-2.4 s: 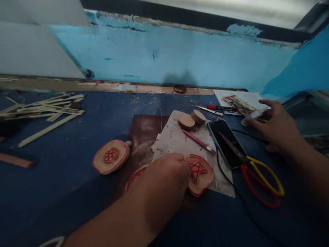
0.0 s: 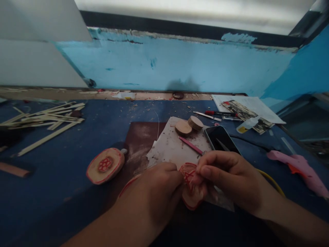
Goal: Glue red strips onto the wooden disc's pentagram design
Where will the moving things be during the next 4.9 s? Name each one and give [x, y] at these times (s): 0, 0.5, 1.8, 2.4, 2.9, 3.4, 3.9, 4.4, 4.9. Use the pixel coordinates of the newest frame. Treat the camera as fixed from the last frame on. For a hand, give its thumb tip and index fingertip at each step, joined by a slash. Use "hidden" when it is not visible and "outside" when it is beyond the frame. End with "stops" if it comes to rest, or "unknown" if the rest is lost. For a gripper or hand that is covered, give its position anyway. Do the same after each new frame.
right hand: [197, 170]/[198, 180] [203, 165]/[202, 173] [207, 165]/[211, 160] [208, 168]/[213, 163] [207, 168]/[208, 164] [203, 166]/[200, 170] [201, 161]/[199, 167] [207, 158]/[202, 166] [205, 182]/[213, 171]

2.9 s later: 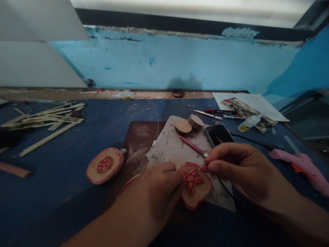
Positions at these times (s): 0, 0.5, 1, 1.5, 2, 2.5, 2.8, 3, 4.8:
right hand: [207, 168]/[207, 165] [203, 167]/[200, 171] [201, 161]/[198, 168] [206, 158]/[202, 166] [204, 183]/[213, 172] [202, 185]/[211, 175] [204, 167]/[202, 178] [205, 188]/[212, 177] [205, 160]/[210, 169]

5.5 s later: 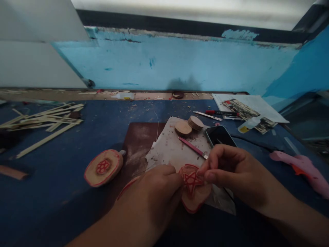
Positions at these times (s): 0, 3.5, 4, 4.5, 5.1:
right hand: [203, 178]/[210, 171] [219, 150]/[220, 146] [222, 150]/[220, 153] [218, 157]/[224, 154] [217, 152]/[212, 155]

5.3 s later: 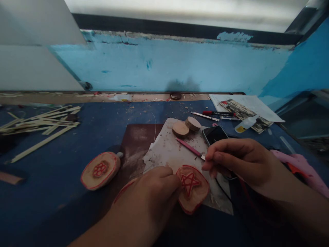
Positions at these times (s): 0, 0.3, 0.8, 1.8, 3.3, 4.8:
left hand: [184, 188]/[178, 197] [176, 186]/[177, 200] stops
right hand: [210, 156]/[207, 160] [207, 168]/[208, 169] [205, 169]/[203, 168] [206, 159]/[200, 166] [204, 173]/[189, 166] [219, 177]/[225, 178]

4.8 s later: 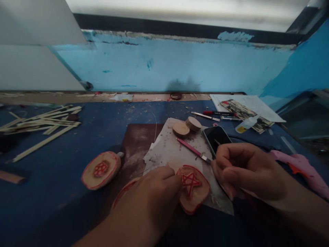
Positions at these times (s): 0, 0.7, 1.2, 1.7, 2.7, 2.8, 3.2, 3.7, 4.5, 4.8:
right hand: [219, 178]/[226, 178] [223, 180]/[223, 176] [223, 192]/[224, 179] [207, 178]/[196, 184] [196, 182]/[195, 185] [195, 174]/[193, 177] [192, 183]/[192, 181] [194, 176]/[195, 176] [197, 180]/[202, 177] [209, 180]/[211, 191]

